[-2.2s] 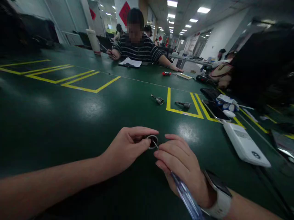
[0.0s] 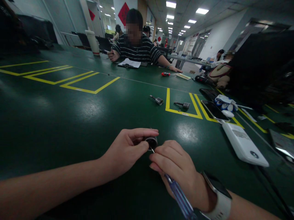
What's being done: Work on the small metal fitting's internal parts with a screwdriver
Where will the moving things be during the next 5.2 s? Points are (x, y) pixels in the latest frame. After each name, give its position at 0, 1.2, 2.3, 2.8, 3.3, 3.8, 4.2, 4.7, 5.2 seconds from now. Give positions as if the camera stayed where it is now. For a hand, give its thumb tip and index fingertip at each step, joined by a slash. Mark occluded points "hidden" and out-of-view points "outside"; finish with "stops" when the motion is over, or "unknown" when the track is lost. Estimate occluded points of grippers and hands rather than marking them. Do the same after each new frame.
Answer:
small cylindrical metal fitting: (151, 142) (151, 143) (149, 141) (149, 140) (148, 139) (147, 129) (149, 127) (151, 135) (149, 140)
screwdriver with clear purple handle: (174, 186) (171, 189) (175, 175) (177, 180) (197, 171) (177, 135) (166, 153) (175, 169) (172, 174)
left hand: (151, 143)/(161, 135) (150, 143)/(162, 135) (151, 142)/(159, 131) (151, 141)/(159, 131) (151, 140)/(158, 131) (152, 134)/(151, 121) (152, 133)/(153, 119) (153, 138)/(158, 128) (151, 138)/(160, 134)
right hand: (153, 166)/(148, 165) (153, 169)/(149, 168) (156, 161)/(149, 159) (155, 164)/(149, 161) (170, 153)/(161, 155) (166, 132)/(163, 138) (159, 149)/(154, 148) (158, 157)/(152, 153) (156, 159)/(150, 156)

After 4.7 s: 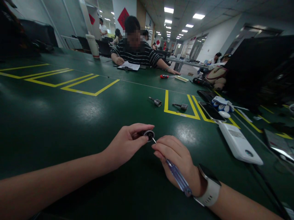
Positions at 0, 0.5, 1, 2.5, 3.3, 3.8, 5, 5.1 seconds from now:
small cylindrical metal fitting: (149, 135) (148, 140) (146, 132) (145, 114) stops
screwdriver with clear purple handle: (171, 166) (169, 171) (178, 155) (165, 121) (164, 122) (165, 120) stops
left hand: (151, 138)/(156, 128) (150, 137)/(158, 133) (148, 141)/(155, 126) (151, 116)/(148, 116) (151, 116)/(148, 117) (151, 116)/(148, 116) (151, 118)/(149, 119) (152, 118)/(149, 119)
right hand: (156, 156)/(150, 152) (154, 157)/(148, 154) (162, 145)/(155, 144) (157, 117)/(152, 115) (156, 119)/(151, 115) (158, 116)/(153, 115) stops

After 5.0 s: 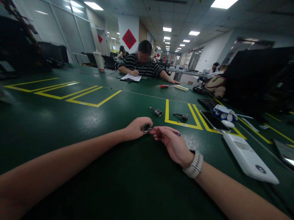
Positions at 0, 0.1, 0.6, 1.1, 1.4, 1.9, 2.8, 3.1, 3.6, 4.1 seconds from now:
left hand: (152, 129)/(149, 130) (153, 130)/(149, 131) (148, 129)/(148, 130) (148, 130)/(148, 131) (147, 130)/(148, 131) (148, 130)/(148, 130) (148, 130)/(148, 131) (149, 130)/(149, 132) (146, 128)/(147, 130) (144, 128)/(147, 129)
right hand: (160, 127)/(155, 128) (159, 128)/(155, 128) (158, 129)/(155, 131) (155, 131)/(151, 131) (157, 131)/(153, 132) (154, 134)/(148, 132) (155, 133)/(150, 131) (158, 128)/(153, 129) (159, 128)/(155, 131) (157, 132)/(153, 135)

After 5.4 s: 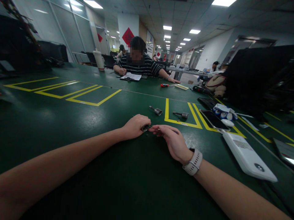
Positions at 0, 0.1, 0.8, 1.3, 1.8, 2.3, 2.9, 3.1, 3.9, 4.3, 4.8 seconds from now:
small cylindrical metal fitting: (145, 128) (145, 128) (145, 126) (145, 125) (145, 126) (137, 112) (137, 125) (146, 134) (157, 151) (158, 153) (161, 160)
screwdriver with clear purple handle: (161, 130) (161, 129) (162, 131) (165, 133) (167, 132) (150, 133) (172, 210) (191, 176) (197, 209) (192, 204) (188, 203)
tiny metal ring: hidden hidden hidden hidden hidden hidden hidden (165, 183) (166, 177) (162, 159) hidden
left hand: (147, 127)/(147, 129) (146, 127)/(147, 129) (144, 127)/(146, 128) (144, 125)/(146, 126) (146, 127)/(146, 128) (143, 113)/(139, 111) (149, 128)/(145, 121) (158, 140)/(154, 129) (160, 159)/(164, 144) (161, 160)/(166, 149) (163, 163)/(169, 159)
right hand: (159, 126)/(153, 127) (160, 126)/(154, 126) (160, 127)/(154, 130) (160, 129)/(154, 133) (161, 127)/(155, 130) (145, 133)/(141, 130) (166, 216)/(149, 202) (179, 174)/(168, 170) (176, 192)/(174, 202) (176, 190)/(167, 181) (174, 189)/(163, 177)

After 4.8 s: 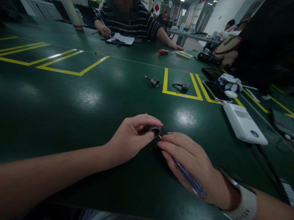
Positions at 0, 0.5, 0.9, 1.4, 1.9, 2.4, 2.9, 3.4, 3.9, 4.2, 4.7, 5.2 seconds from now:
small cylindrical metal fitting: (154, 130) (154, 130) (153, 132) (151, 124) (154, 120) (154, 123) (156, 130) (155, 129) (149, 114) (154, 112) (152, 117) (157, 127)
screwdriver with clear purple handle: (181, 168) (182, 174) (182, 178) (194, 150) (198, 165) (197, 171) (188, 170) (184, 172) (189, 154) (186, 156) (193, 165) (192, 172)
tiny metal ring: (156, 147) (156, 147) (156, 147) (156, 147) (163, 146) (160, 126) hidden hidden hidden hidden hidden hidden
tiny metal ring: (150, 149) (150, 149) (150, 149) (150, 149) (150, 149) (150, 149) (150, 149) (150, 149) (150, 149) (150, 150) (164, 135) hidden
left hand: (157, 133)/(164, 129) (157, 134)/(165, 127) (157, 134)/(165, 129) (156, 130)/(157, 116) (157, 122)/(159, 112) (156, 129)/(161, 115) (158, 132)/(165, 124) (157, 131)/(164, 123) (154, 122)/(153, 107) (157, 120)/(154, 105) (154, 122)/(155, 108) (159, 131)/(164, 121)
right hand: (168, 156)/(156, 147) (171, 160)/(158, 153) (169, 160)/(157, 153) (177, 144)/(171, 157) (174, 151)/(172, 163) (178, 155)/(167, 152) (170, 154)/(160, 147) (169, 155)/(158, 147) (174, 147)/(164, 162) (170, 149)/(160, 162) (177, 151)/(170, 157) (177, 156)/(162, 152)

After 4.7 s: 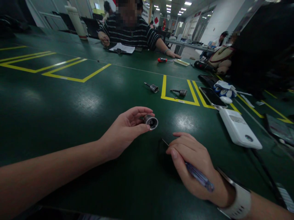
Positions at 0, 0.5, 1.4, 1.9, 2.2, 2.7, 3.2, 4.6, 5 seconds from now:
small cylindrical metal fitting: (151, 122) (156, 131) (155, 135) (141, 115) (136, 103) (137, 110) (137, 111) (139, 115) (139, 115)
screwdriver with clear purple handle: (189, 167) (187, 173) (184, 174) (183, 157) (167, 119) (153, 119) (158, 114) (161, 116) (158, 114)
left hand: (153, 127)/(154, 113) (158, 135)/(162, 126) (156, 134)/(163, 130) (142, 121)/(147, 109) (144, 106)/(138, 103) (141, 109)/(139, 111) (142, 111)/(140, 113) (140, 114)/(141, 116) (140, 114)/(141, 116)
right hand: (174, 154)/(167, 160) (174, 159)/(160, 154) (169, 159)/(157, 153) (168, 149)/(162, 148) (154, 115)/(155, 119) (147, 120)/(141, 118) (155, 112)/(148, 115) (156, 113)/(150, 117) (159, 110)/(156, 114)

